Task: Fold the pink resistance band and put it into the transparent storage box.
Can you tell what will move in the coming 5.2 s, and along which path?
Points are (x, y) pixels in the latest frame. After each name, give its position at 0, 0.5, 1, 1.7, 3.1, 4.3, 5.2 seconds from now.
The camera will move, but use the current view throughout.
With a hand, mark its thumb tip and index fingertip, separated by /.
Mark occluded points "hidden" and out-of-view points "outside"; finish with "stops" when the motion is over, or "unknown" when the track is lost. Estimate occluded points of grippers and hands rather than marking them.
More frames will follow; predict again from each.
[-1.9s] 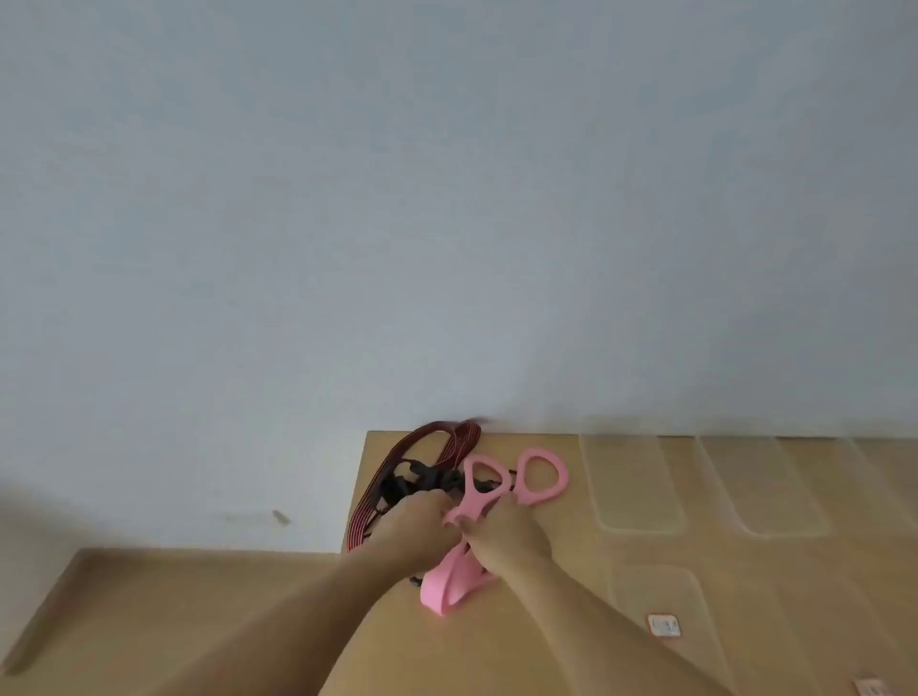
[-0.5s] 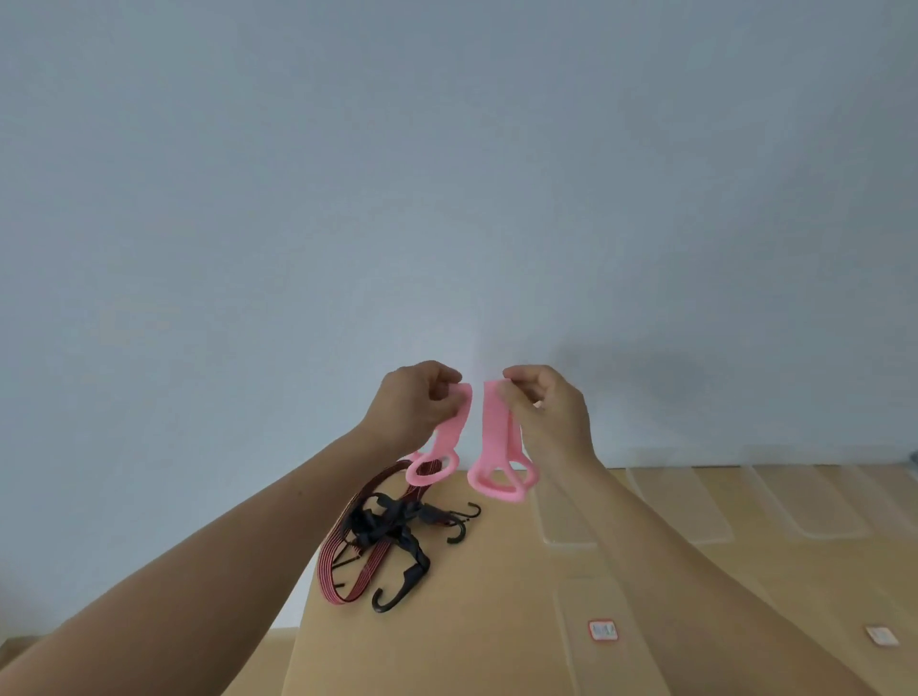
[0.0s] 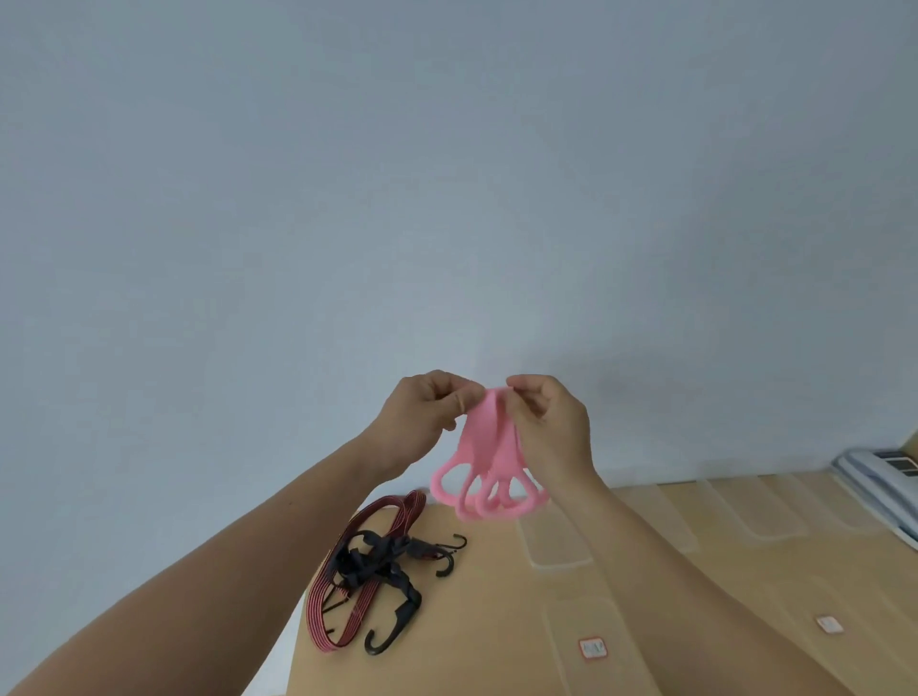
pink resistance band bundle: (489, 456) (472, 493) (466, 484) (579, 532) (640, 654) (530, 567) (530, 567)
red striped bungee strap: (337, 574) (337, 574) (337, 574) (337, 574) (337, 574) (340, 547) (322, 555)
black bungee strap with hooks: (380, 567) (380, 567) (380, 567) (380, 567) (380, 567) (406, 525) (405, 570)
left hand: (478, 389)/(482, 403) (482, 396)/(491, 395) (488, 455)/(479, 462) (560, 489)/(567, 497) (595, 677)/(578, 646) (368, 573)/(335, 543) (352, 592)/(359, 594)
right hand: (508, 393)/(508, 381) (478, 429)/(496, 408) (490, 422)/(505, 400) (579, 497)/(564, 503) (600, 637)/(606, 646) (423, 536)/(428, 521) (423, 587)/(432, 576)

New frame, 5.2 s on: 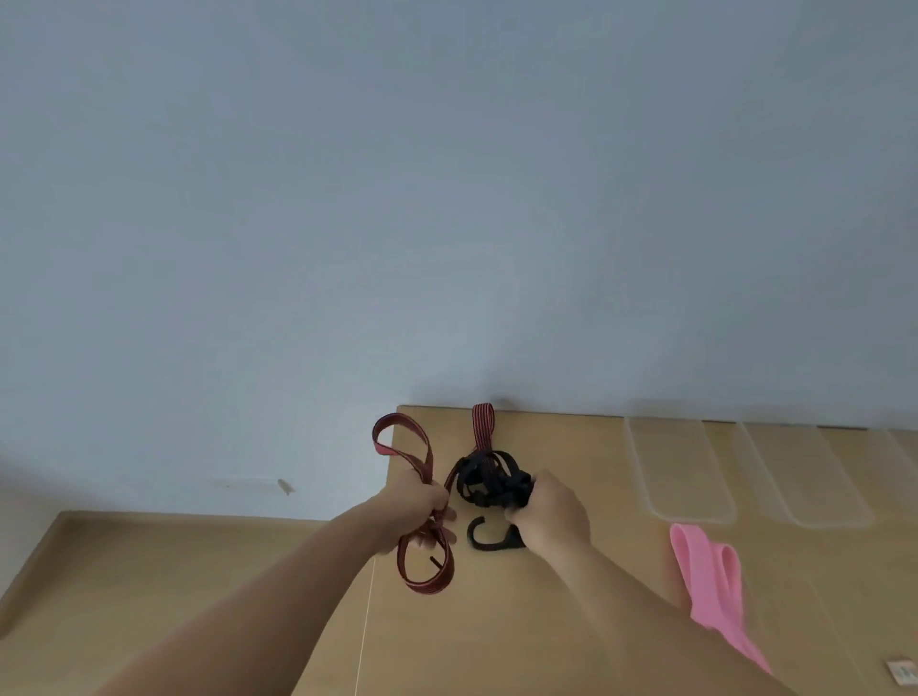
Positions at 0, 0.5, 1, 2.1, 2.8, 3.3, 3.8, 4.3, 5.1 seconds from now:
red striped bungee strap: (420, 502) (477, 493) (685, 537) outside outside outside outside outside outside
black bungee strap with hooks: (496, 488) (528, 497) (704, 547) outside outside outside outside outside outside
left hand: (438, 505)/(445, 507) (500, 432)/(521, 466) (714, 480)/(719, 514) outside outside outside outside outside outside
right hand: (514, 505)/(525, 496) (525, 525)/(543, 514) (692, 589)/(731, 593) outside outside outside outside outside outside

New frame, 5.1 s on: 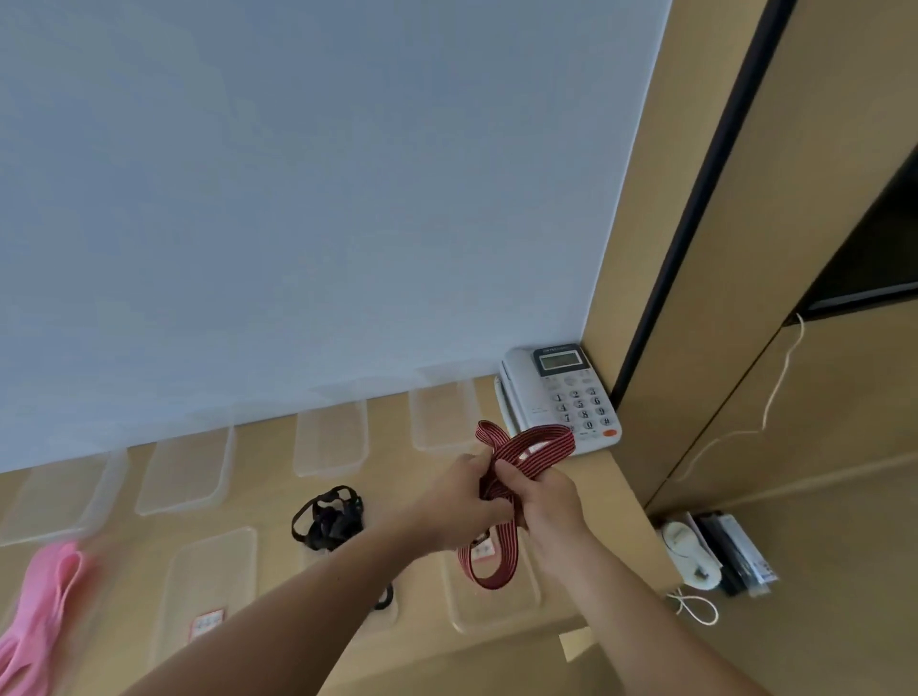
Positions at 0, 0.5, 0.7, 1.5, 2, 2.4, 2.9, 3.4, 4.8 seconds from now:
red striped bungee strap: (505, 488) (526, 483) (518, 488) (501, 494) (470, 533) hidden hidden hidden hidden
left hand: (507, 506)/(512, 483) (488, 528)/(482, 504) (475, 526)/(466, 500) (404, 555)/(393, 522) (178, 660)/(171, 598) outside unknown
right hand: (497, 467)/(492, 470) (507, 477)/(507, 479) (497, 479)/(505, 480) (501, 515)/(508, 485) (300, 575)/(312, 538) outside unknown

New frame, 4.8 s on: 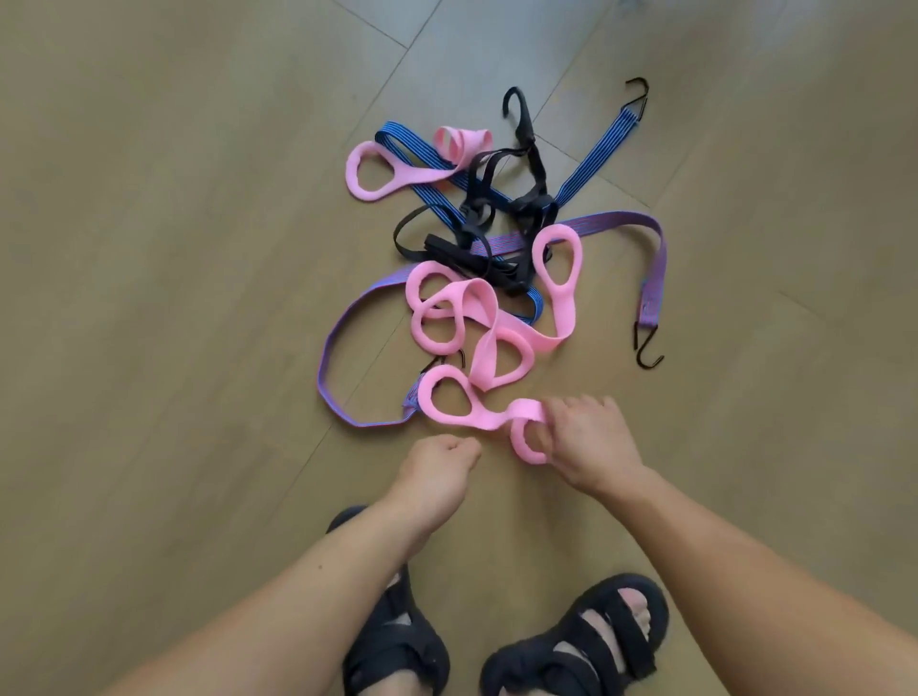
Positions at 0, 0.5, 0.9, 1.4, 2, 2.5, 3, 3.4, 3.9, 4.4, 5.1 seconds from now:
pink resistance band: (495, 416) (398, 420) (403, 410) hidden hidden hidden hidden hidden hidden hidden hidden
left hand: (471, 453)/(473, 463) (391, 409)/(406, 412) (393, 440)/(408, 404) unknown
right hand: (542, 420)/(548, 417) (489, 368)/(498, 379) (475, 353)/(478, 347) unknown

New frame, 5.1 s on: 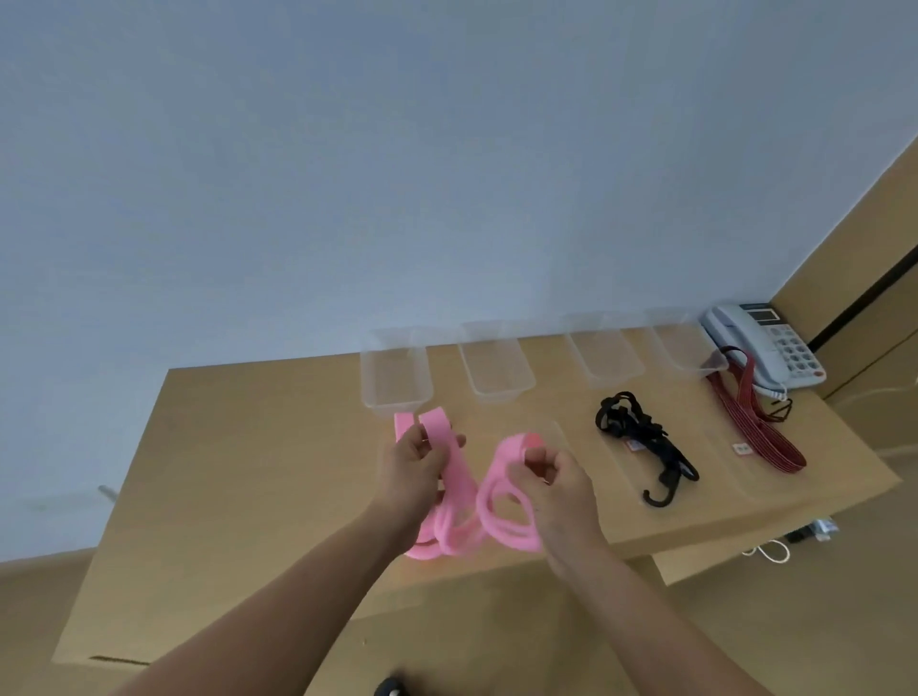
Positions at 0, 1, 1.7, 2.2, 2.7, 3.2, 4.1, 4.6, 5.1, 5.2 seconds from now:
pink resistance band: (450, 481) (429, 469) (425, 473) (411, 507) stops
pink resistance band: (509, 491) (548, 449) (551, 463) (547, 464) hidden hidden hidden hidden hidden hidden
left hand: (439, 458)/(455, 439) (433, 468)/(415, 426) (419, 472)/(390, 444) (287, 518)/(259, 489) unknown
right hand: (509, 472)/(520, 462) (539, 445)/(539, 437) (538, 452)/(537, 443) (387, 488)/(385, 461) outside unknown

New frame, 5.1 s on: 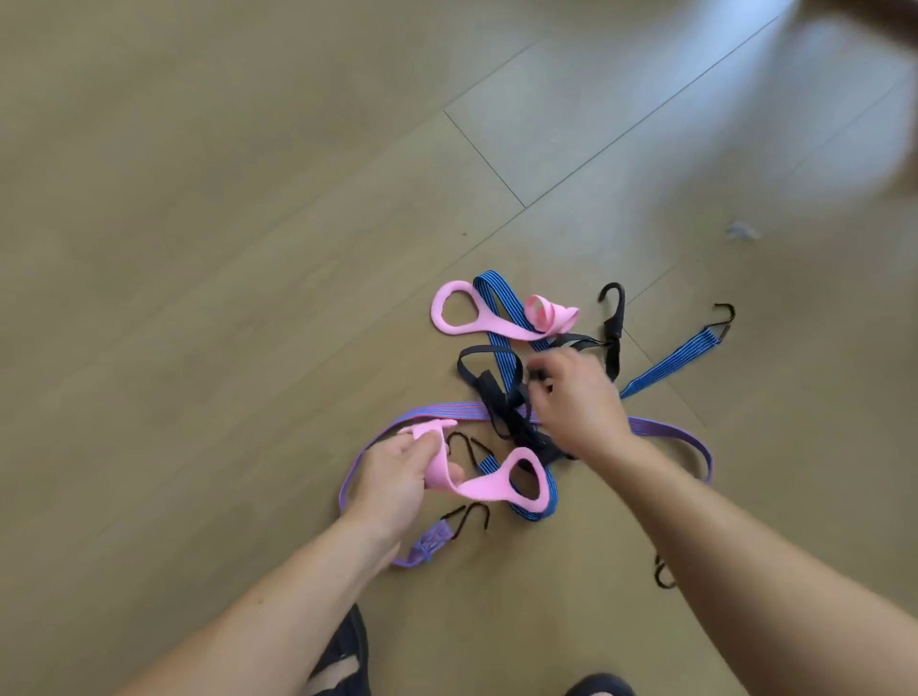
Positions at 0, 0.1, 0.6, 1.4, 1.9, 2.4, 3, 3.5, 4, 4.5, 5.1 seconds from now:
pink resistance band: (456, 471) (450, 466) (441, 421) (515, 422) hidden hidden hidden hidden hidden hidden hidden
pink resistance band: (514, 319) (514, 319) (521, 335) (809, 255) hidden hidden hidden hidden hidden hidden hidden
left hand: (432, 440)/(457, 458) (428, 432)/(452, 442) (440, 429)/(463, 418) (543, 437)/(492, 268) unknown
right hand: (541, 379)/(529, 371) (529, 349)/(522, 328) (549, 360)/(549, 343) (883, 206)/(823, 218) unknown

